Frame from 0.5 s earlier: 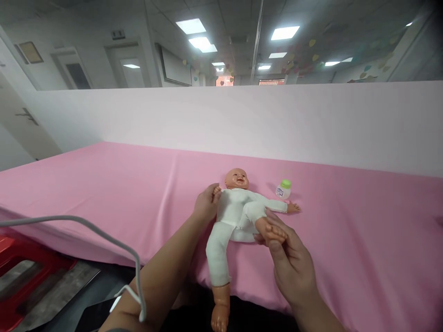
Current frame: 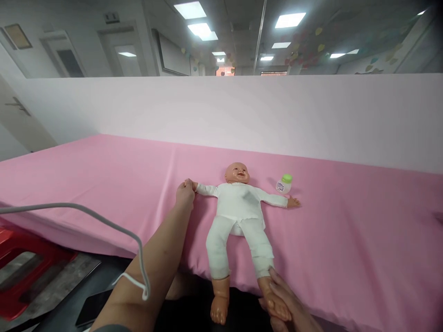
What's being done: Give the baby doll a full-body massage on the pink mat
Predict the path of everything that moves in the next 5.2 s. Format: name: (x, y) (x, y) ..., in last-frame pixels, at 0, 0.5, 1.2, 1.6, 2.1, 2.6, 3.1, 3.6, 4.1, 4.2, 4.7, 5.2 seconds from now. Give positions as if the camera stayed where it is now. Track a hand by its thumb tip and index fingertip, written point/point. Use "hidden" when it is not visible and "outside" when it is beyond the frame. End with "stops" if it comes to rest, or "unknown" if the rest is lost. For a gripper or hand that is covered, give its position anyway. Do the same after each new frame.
left hand: (190, 179)/(194, 186) (197, 179)/(200, 181) (237, 206)/(240, 196) (214, 183)/(215, 180) (187, 182)/(192, 184) (195, 177)/(198, 179) (236, 197)/(239, 191) (222, 188)/(224, 184) (190, 179)/(192, 182) (190, 179)/(192, 182) (219, 186)/(219, 182) (231, 201)/(238, 194)

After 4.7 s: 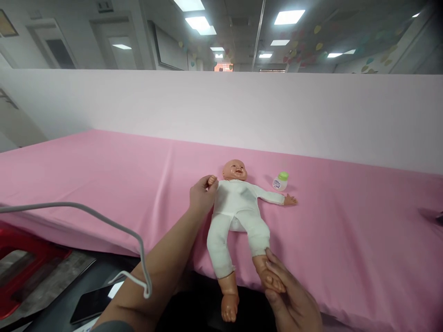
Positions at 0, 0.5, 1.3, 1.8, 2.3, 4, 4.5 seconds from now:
left hand: (215, 183)/(216, 180) (228, 198)/(234, 191) (189, 175)/(192, 179) (186, 178)/(189, 180) (231, 194)/(234, 183) (190, 173)/(194, 175) (232, 200)/(237, 191)
right hand: (267, 286)/(265, 260) (248, 231)/(247, 212) unknown

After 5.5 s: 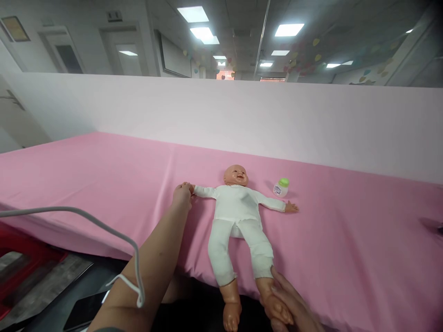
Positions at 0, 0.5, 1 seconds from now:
left hand: (192, 183)/(190, 183) (193, 189)/(189, 183) (217, 187)/(219, 182)

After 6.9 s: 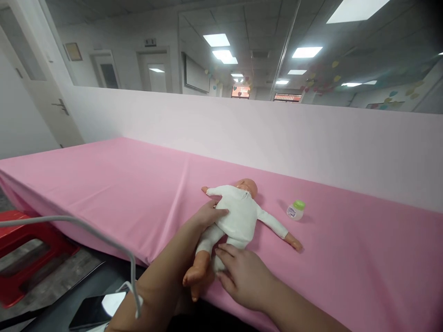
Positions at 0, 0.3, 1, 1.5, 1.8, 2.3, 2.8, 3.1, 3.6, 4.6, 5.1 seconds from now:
baby doll in white outfit: (237, 219) (239, 223) (245, 226) stops
left hand: (229, 210)/(225, 206) (231, 219)/(223, 209) (237, 248)/(234, 223) (240, 268)/(244, 239) (239, 259)/(244, 232) (241, 242)/(241, 219) (251, 240)/(244, 213) (250, 239)/(246, 216) (248, 226)/(244, 212) (249, 208)/(249, 199) unknown
right hand: (219, 276)/(213, 257) (223, 281)/(235, 288) (260, 268)/(255, 260) (248, 269)/(247, 244) (246, 256)/(249, 234) (247, 241)/(251, 225) (247, 232)/(249, 217) (245, 232)/(247, 218) (246, 222)/(246, 211) (249, 204)/(246, 197) (246, 206)/(245, 197)

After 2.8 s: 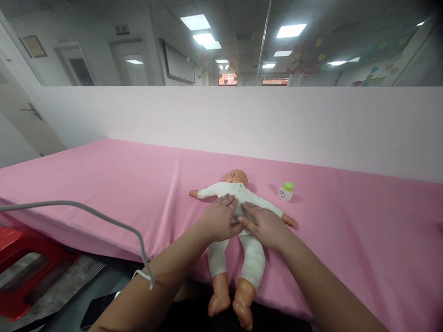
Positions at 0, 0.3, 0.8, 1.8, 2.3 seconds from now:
left hand: (244, 225)/(237, 201) (243, 224)/(238, 203) (240, 213)/(237, 200) (241, 196)/(240, 188) unknown
right hand: (239, 218)/(242, 204) (238, 218)/(240, 205) (238, 210)/(239, 199) (241, 192)/(238, 185) (238, 194)/(237, 186)

